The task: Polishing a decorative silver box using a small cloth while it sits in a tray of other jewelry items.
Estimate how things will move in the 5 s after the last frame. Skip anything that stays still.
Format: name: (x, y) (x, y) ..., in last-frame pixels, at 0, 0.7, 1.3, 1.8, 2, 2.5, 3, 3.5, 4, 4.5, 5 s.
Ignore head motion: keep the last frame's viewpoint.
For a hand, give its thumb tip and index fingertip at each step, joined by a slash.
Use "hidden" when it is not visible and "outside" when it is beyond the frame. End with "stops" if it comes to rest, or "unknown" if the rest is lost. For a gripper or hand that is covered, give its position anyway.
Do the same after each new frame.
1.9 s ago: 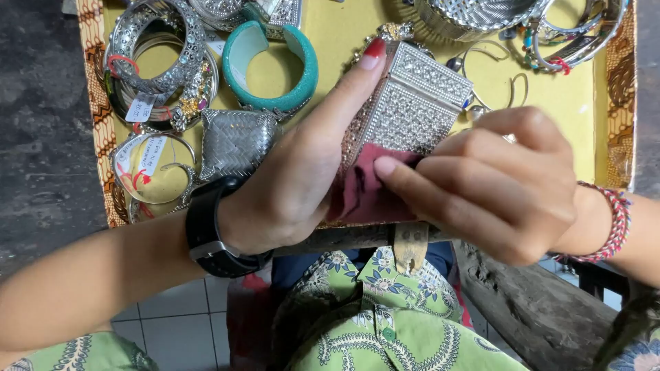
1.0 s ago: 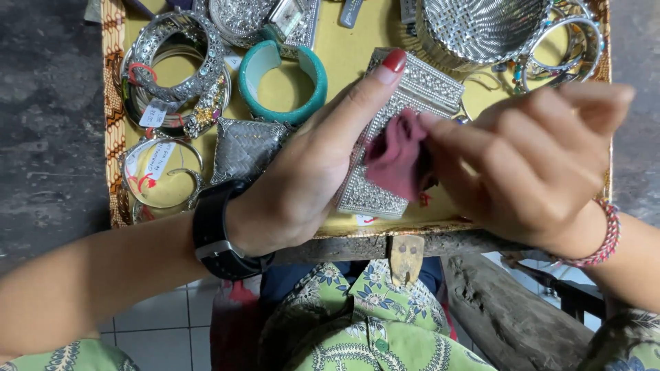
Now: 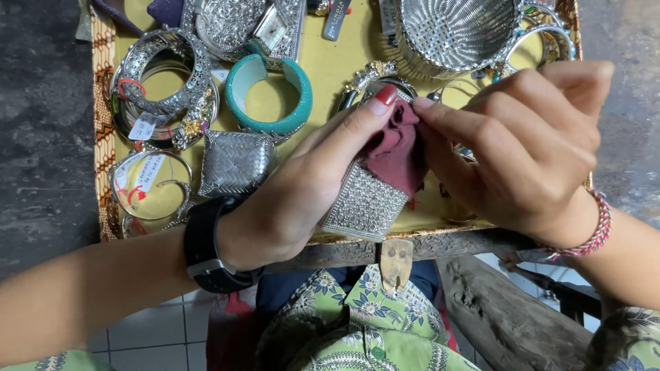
ornate rectangular silver box: (371, 180) (390, 161) (384, 170) (379, 125) (382, 126) (384, 145) (382, 150) (377, 151) stops
small maroon polishing cloth: (396, 148) (363, 208) (455, 105) (473, 54) (464, 78) (460, 101) (446, 116) (448, 153) (433, 147) (438, 154) (440, 151)
left hand: (381, 103)/(434, 116) (374, 112)/(404, 110) (377, 106)/(407, 101) (408, 153)/(401, 79) (405, 170)/(386, 63) (409, 198)/(387, 89) (409, 194)/(387, 83) (412, 192)/(391, 81) (402, 193)/(387, 76) (401, 198)/(392, 88) (399, 199)/(385, 70)
right hand: (421, 122)/(427, 108) (397, 217)/(379, 182) (456, 86)/(467, 91) (515, 36)/(505, 23) (491, 50)/(470, 42) (492, 78)/(483, 61) (480, 113)/(460, 110) (506, 121)/(426, 151) (409, 178)/(430, 134) (415, 171)/(425, 146) (423, 164)/(417, 126)

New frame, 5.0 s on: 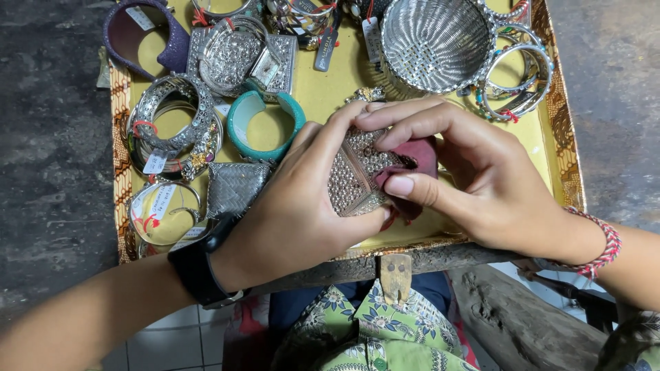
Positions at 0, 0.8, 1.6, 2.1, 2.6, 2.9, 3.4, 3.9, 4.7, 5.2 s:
ornate rectangular silver box: (356, 173) (364, 156) (368, 169) (366, 174) (364, 163) (367, 215) (363, 160) (364, 151) (376, 165) (366, 157)
small maroon polishing cloth: (409, 169) (421, 159) (422, 168) (427, 166) (423, 166) (414, 183) (418, 110) (420, 154) (413, 196) (420, 198)
left hand: (383, 213)/(361, 97) (372, 204)/(371, 80) (399, 212)/(383, 93) (395, 206)/(385, 93) (387, 197)/(383, 86) (410, 233)/(411, 128) (395, 194)/(371, 72) (389, 195)/(366, 72) (387, 216)/(388, 105) (374, 203)/(370, 82)
right hand: (395, 182)/(387, 148) (393, 197)/(396, 100) (393, 171)/(398, 145) (397, 172)/(405, 144) (380, 192)/(396, 129) (372, 202)/(434, 178) (440, 99)/(448, 94) (414, 152)/(398, 132) (394, 165)/(391, 174) (391, 183)/(407, 175)

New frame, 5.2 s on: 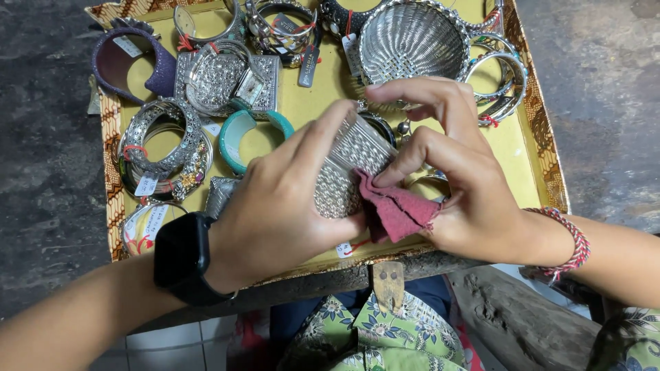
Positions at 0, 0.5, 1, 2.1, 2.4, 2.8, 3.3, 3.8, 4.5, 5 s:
ornate rectangular silver box: (346, 171) (343, 166) (345, 168) (348, 176) (350, 178) (353, 187) (366, 177) (348, 229) (362, 207) (370, 214)
small maroon polishing cloth: (397, 209) (400, 208) (395, 210) (403, 211) (406, 214) (411, 217) (393, 202) (395, 192) (420, 186) (428, 216)
left hand: (358, 215)/(345, 101) (358, 207)/(339, 92) (356, 199)/(343, 93) (376, 215)/(352, 94) (388, 225)/(361, 102) (394, 248)/(375, 118) (374, 208)/(380, 128) (377, 233)/(352, 200) (399, 236)/(387, 120) (392, 245)/(399, 139)
right hand: (369, 197)/(384, 188) (370, 220)/(394, 187) (364, 226)/(393, 192) (376, 206)/(391, 190) (381, 201)/(395, 192) (387, 212)/(400, 197) (373, 206)/(387, 169) (375, 205)/(374, 198) (405, 179)/(414, 204) (409, 183)/(385, 189)

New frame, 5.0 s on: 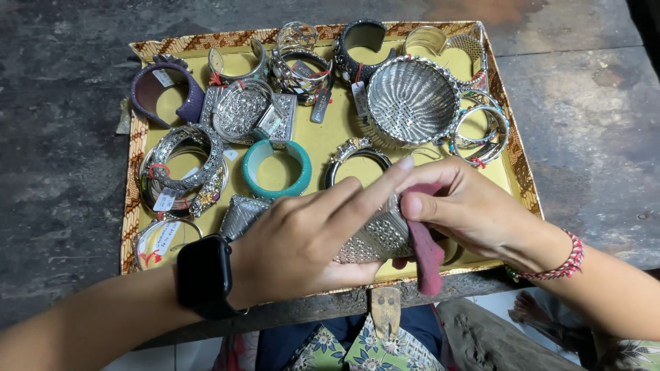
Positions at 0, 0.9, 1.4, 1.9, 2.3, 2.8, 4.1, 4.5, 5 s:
ornate rectangular silver box: (373, 235) (360, 213) (364, 230) (373, 257) (372, 258) (376, 247) (355, 193) (356, 194) (359, 203)
small maroon polishing cloth: (424, 239) (417, 208) (426, 221) (424, 228) (422, 232) (424, 221) (390, 169) stops
left hand: (391, 265)/(403, 170) (378, 256)/(356, 160) (380, 277)/(373, 179) (379, 301)/(379, 205) (380, 302)/(378, 206) (384, 287)/(377, 197) (381, 235)/(353, 155) (380, 240)/(353, 154) (381, 252)/(360, 159)
right hand: (409, 208)/(385, 214) (406, 190)/(381, 157) (401, 201)/(402, 190) (400, 203)/(400, 196) (400, 210)/(405, 200) (398, 190)/(399, 188) (409, 184)/(392, 159) (409, 182)/(394, 160) (411, 185)/(394, 165)

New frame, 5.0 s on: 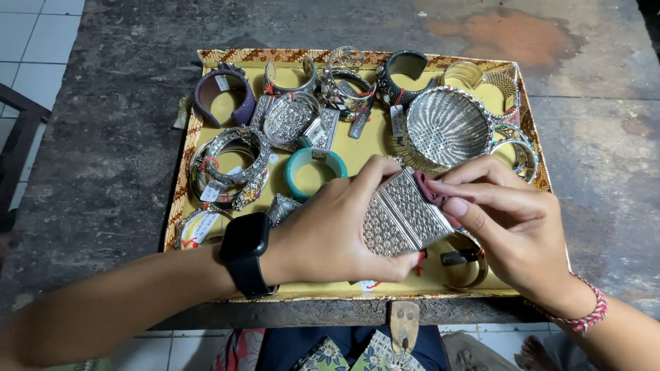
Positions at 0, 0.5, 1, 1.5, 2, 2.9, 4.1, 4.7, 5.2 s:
ornate rectangular silver box: (398, 216) (391, 196) (381, 183) (392, 200) (392, 219) (393, 206) (385, 224) (384, 229) (385, 207)
small maroon polishing cloth: (429, 190) (439, 179) (468, 167) (424, 242) (433, 231) (431, 220) (422, 227) (426, 225) (422, 180)
left hand: (416, 264)/(403, 176) (417, 241)/(388, 164) (407, 201)/(382, 132) (404, 235)/(401, 133) (410, 258)/(416, 148) (410, 238)/(412, 140) (404, 252)/(427, 168) (401, 251)/(436, 180) (407, 226)/(417, 143)
right hand: (448, 206)/(433, 185) (464, 198)/(444, 185) (496, 159)/(470, 150) (438, 220)/(416, 205) (443, 186)/(444, 160) (428, 194)/(409, 158) (409, 206)/(411, 200) (441, 169)/(459, 208) (429, 193)/(440, 187)

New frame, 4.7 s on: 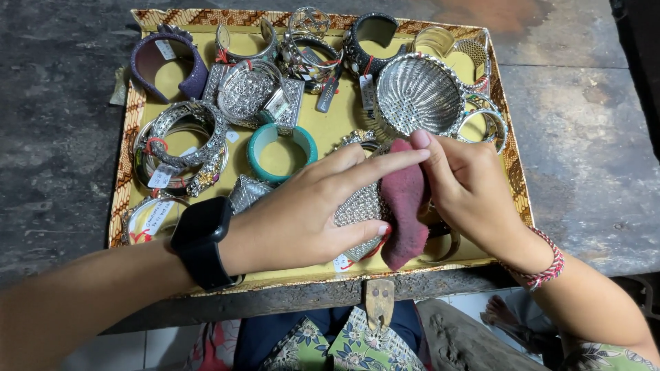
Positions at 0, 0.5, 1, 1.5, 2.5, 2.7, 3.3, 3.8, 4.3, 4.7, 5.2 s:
ornate rectangular silver box: (361, 208) (360, 185) (370, 158) (354, 149) (357, 148) (358, 152) (360, 168) (355, 168) (368, 172) (363, 156) (366, 154)
small maroon polishing cloth: (404, 202) (399, 153) (434, 168) (397, 168) (378, 194) (392, 167) (408, 140) (402, 155) (430, 136) (451, 123) (446, 132)
left hand: (379, 231)/(414, 153) (385, 204)/(393, 112) (381, 164)/(365, 81) (352, 127)/(349, 77) (358, 138)/(349, 72) (362, 143)/(356, 72) (365, 155)/(371, 94) (381, 187)/(374, 99) (383, 196)/(383, 103) (379, 168)/(365, 86) (377, 164)/(360, 80)
right hand: (418, 141)/(437, 182) (407, 167)/(418, 160) (438, 148)/(455, 143) (407, 196)/(396, 180) (384, 230)/(379, 216) (391, 191)/(385, 186) (403, 182)/(400, 155) (399, 185)/(394, 174) (436, 152)/(431, 152) (473, 123)/(499, 119) (467, 117)/(473, 76)

